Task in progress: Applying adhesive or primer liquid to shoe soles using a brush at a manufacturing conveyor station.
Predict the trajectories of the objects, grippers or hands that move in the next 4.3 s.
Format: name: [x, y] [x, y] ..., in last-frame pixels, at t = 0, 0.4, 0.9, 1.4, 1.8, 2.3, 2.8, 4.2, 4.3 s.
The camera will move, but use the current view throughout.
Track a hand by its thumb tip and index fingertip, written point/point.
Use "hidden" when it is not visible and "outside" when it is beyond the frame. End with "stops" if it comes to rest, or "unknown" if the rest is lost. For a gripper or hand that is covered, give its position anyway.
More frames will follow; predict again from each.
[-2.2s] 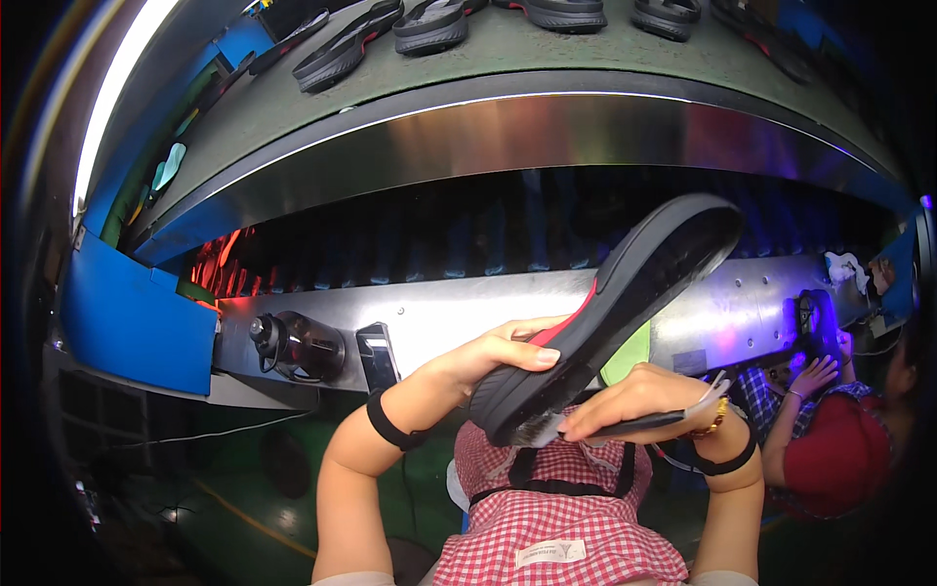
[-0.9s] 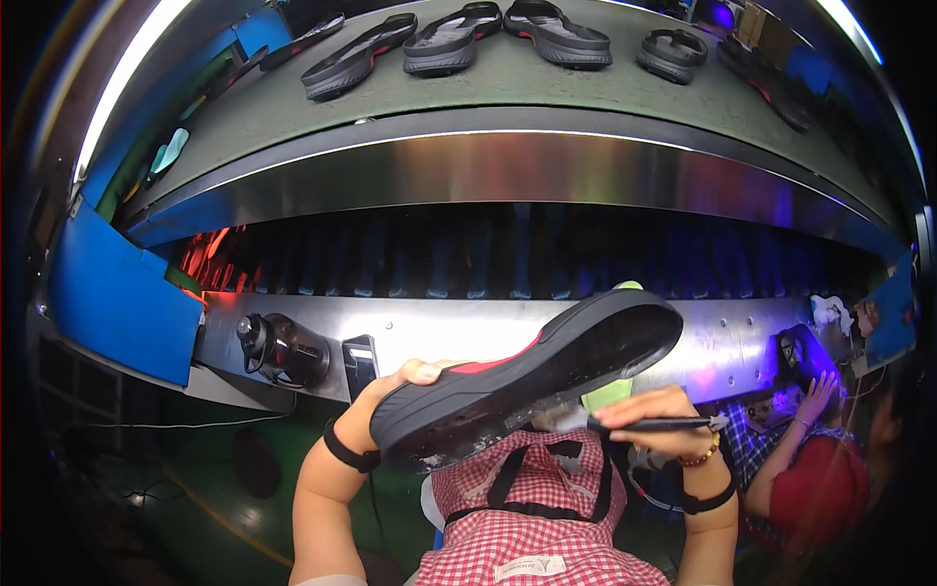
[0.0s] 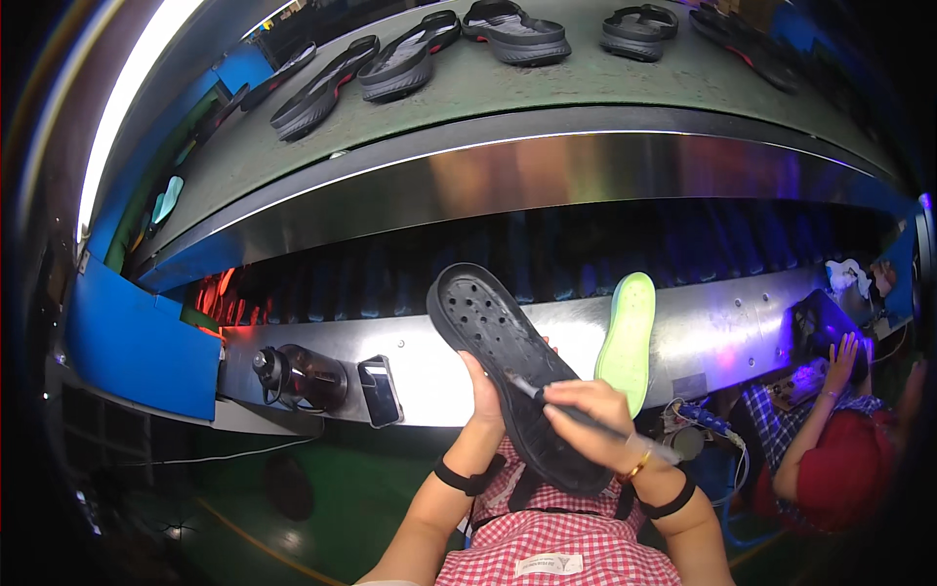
black-handled glue brush: [574, 413] [582, 417] [587, 471] [602, 453] [630, 454] [581, 437] [587, 468] [652, 442] [651, 443]
black shoe sole with red accent: [515, 374] [490, 360] [475, 354] [503, 368] [511, 367] [478, 279] [554, 267] [579, 419] [579, 417]
left hand: [449, 353]/[525, 328] [394, 358]/[482, 298] [356, 370]/[438, 277] [337, 385]/[428, 266] [328, 379]/[424, 260] [397, 418]/[508, 333] [432, 384]/[509, 341] [513, 414]/[547, 421] [513, 415]/[545, 422]
right hand: [555, 417]/[552, 404] [558, 435]/[555, 414] [566, 480]/[558, 465] [589, 474]/[580, 458] [616, 471]/[605, 451] [576, 450]/[563, 430] [574, 488]/[557, 473] [660, 454]/[626, 449] [663, 455]/[629, 450]

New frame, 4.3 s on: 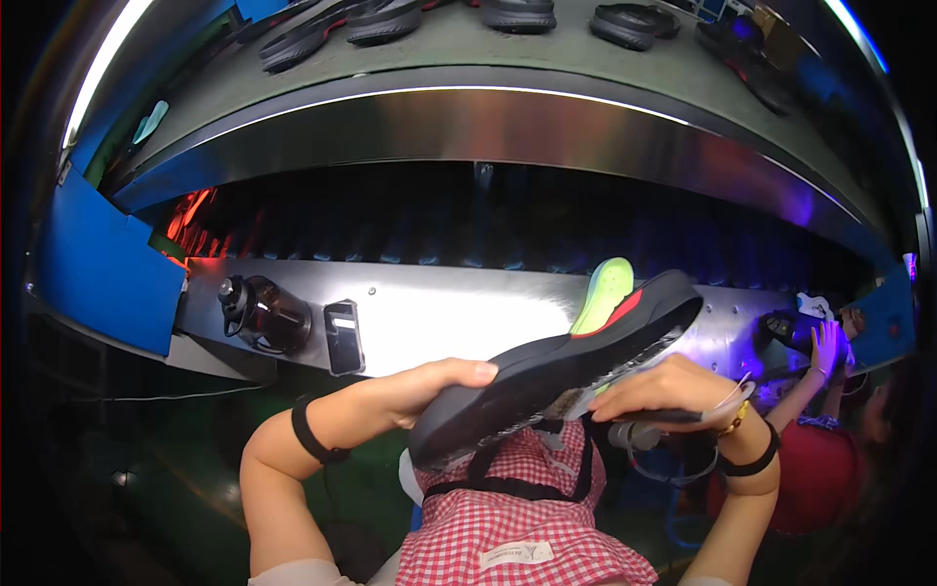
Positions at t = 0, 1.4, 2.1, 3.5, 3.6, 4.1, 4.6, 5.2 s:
black-handled glue brush: [627, 412] [644, 291] [592, 419] [620, 342] [629, 350] [653, 355] [666, 345] [607, 302]
black shoe sole with red accent: [559, 374] [559, 336] [523, 337] [190, 77] stops
black shoe sole with red accent: [305, 35] [305, 35] [305, 35] [405, 17] [463, 12] [527, 41] [492, 330] [557, 344]
left hand: [491, 364]/[516, 380] [484, 349]/[529, 357] [426, 372]/[470, 373] [406, 40]/[394, 44] [461, 38]/[449, 40] [424, 38]/[435, 41] [413, 350]/[505, 332] [477, 315]/[572, 311]
right hand: [637, 426]/[604, 416] [630, 282]/[642, 265] [646, 398]/[622, 395] [636, 344]/[626, 330] [640, 352]/[631, 335] [649, 361]/[649, 345] [664, 351]/[664, 334] [597, 308]/[591, 288]

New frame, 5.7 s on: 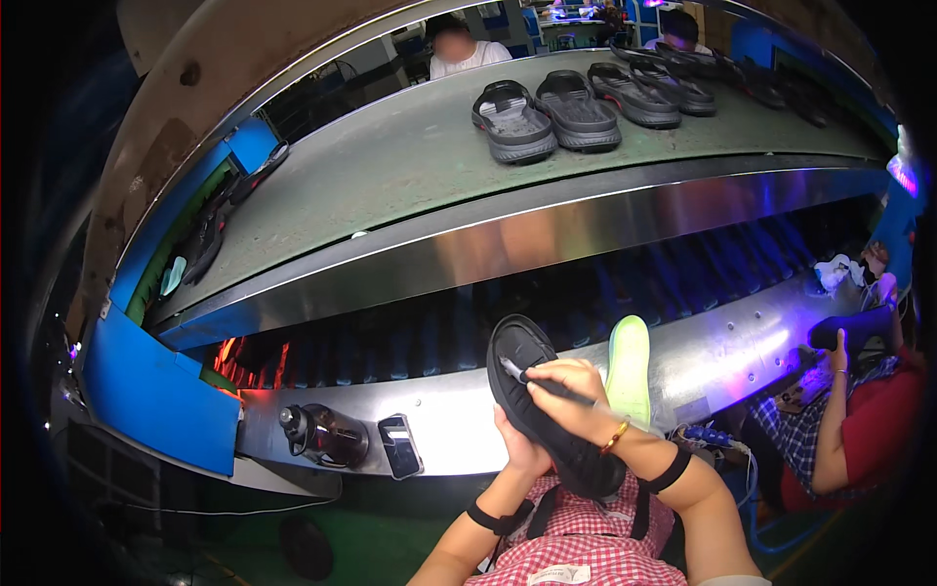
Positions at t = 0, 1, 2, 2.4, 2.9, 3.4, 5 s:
black-handled glue brush: [553, 387] [576, 449] [597, 444] [603, 457] [591, 457] [603, 480] [627, 422]
black shoe sole with red accent: [549, 407] [521, 399] [439, 385] [437, 375] [492, 336] [577, 371] [528, 425]
left hand: [490, 403]/[536, 376] [446, 406]/[520, 371] [370, 419]/[443, 353] [359, 413]/[435, 342] [458, 431]/[520, 370] [520, 425]/[561, 390] [445, 428]/[493, 419]
right hand: [537, 391]/[533, 377] [561, 468]/[550, 456] [583, 466]/[574, 450] [598, 473]/[585, 461] [588, 468]/[575, 454] [599, 500]/[579, 495] [625, 444]/[612, 430]

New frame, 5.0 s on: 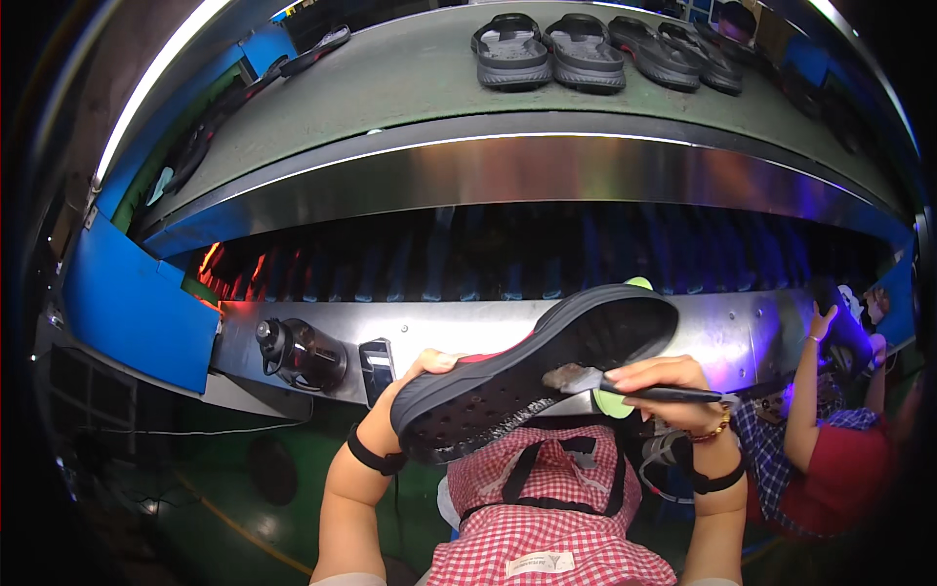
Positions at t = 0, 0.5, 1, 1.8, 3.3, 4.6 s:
black-handled glue brush: [632, 388] [577, 381] [549, 452] [592, 450] [573, 438] [615, 463]
black shoe sole with red accent: [534, 374] [498, 366] [473, 347] [443, 351] [482, 258] [579, 395]
left hand: [437, 362]/[489, 359] [434, 323]/[518, 305] [399, 331]/[477, 299] [340, 365]/[424, 266] [416, 368]/[517, 319] [537, 388]/[573, 395]
right hand: [625, 412]/[616, 394] [561, 393]/[556, 376] [539, 450]/[533, 438] [566, 463]/[559, 447] [563, 458]/[553, 437] [615, 480]/[584, 474]

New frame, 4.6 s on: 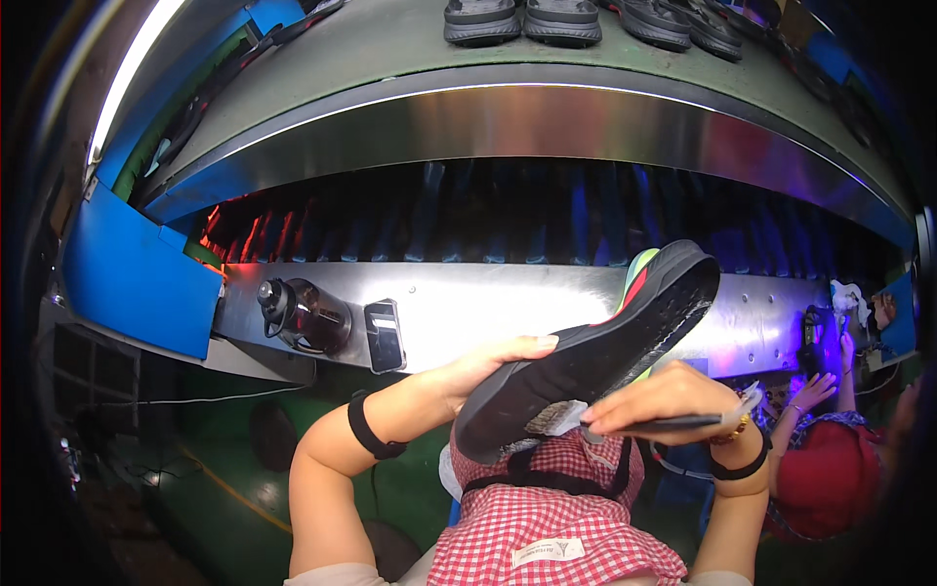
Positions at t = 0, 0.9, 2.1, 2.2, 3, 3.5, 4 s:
black-handled glue brush: [627, 423] [669, 397] [607, 345] [604, 340] [609, 294] [662, 373] [669, 317]
black shoe sole with red accent: [593, 352] [571, 370] [592, 309] [590, 310] [574, 318] [562, 324] [222, 86]
left hand: [552, 342]/[585, 352] [522, 379]/[548, 382] [550, 326]/[568, 334] [551, 327]/[567, 333] [528, 329]/[561, 334] [491, 351]/[523, 343] [221, 150]/[245, 94]
right hand: [626, 441]/[596, 434] [673, 410]/[646, 402] [578, 351]/[578, 355] [574, 343]/[573, 349] [604, 299]/[607, 278] [706, 358]/[679, 367] [711, 309]/[693, 306]

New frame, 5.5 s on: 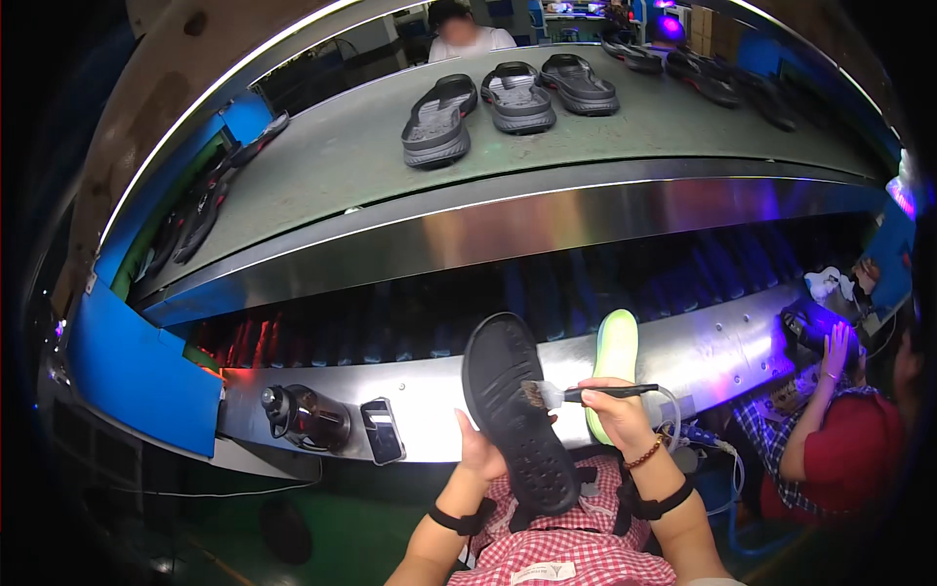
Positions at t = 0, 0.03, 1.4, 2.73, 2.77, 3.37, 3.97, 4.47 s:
black-handled glue brush: [590, 393] [589, 391] [580, 442] [593, 455] [600, 461] [613, 442] [604, 474] [613, 465]
black shoe sole with red accent: [517, 413] [525, 413] [524, 400] [437, 377] [438, 377] [447, 354] [584, 359] [583, 416]
left hand: [448, 409]/[529, 391] [453, 407]/[534, 390] [452, 392]/[529, 366] [361, 413]/[447, 340] [361, 411]/[448, 340] [371, 412]/[458, 323] [509, 427]/[559, 396] [535, 433]/[567, 435]
right hand: [586, 397]/[579, 386] [585, 395]/[578, 383] [557, 461]/[548, 446] [590, 469]/[582, 452] [592, 473]/[583, 456] [611, 455]/[601, 436] [596, 496]/[579, 486] [612, 482]/[592, 477]

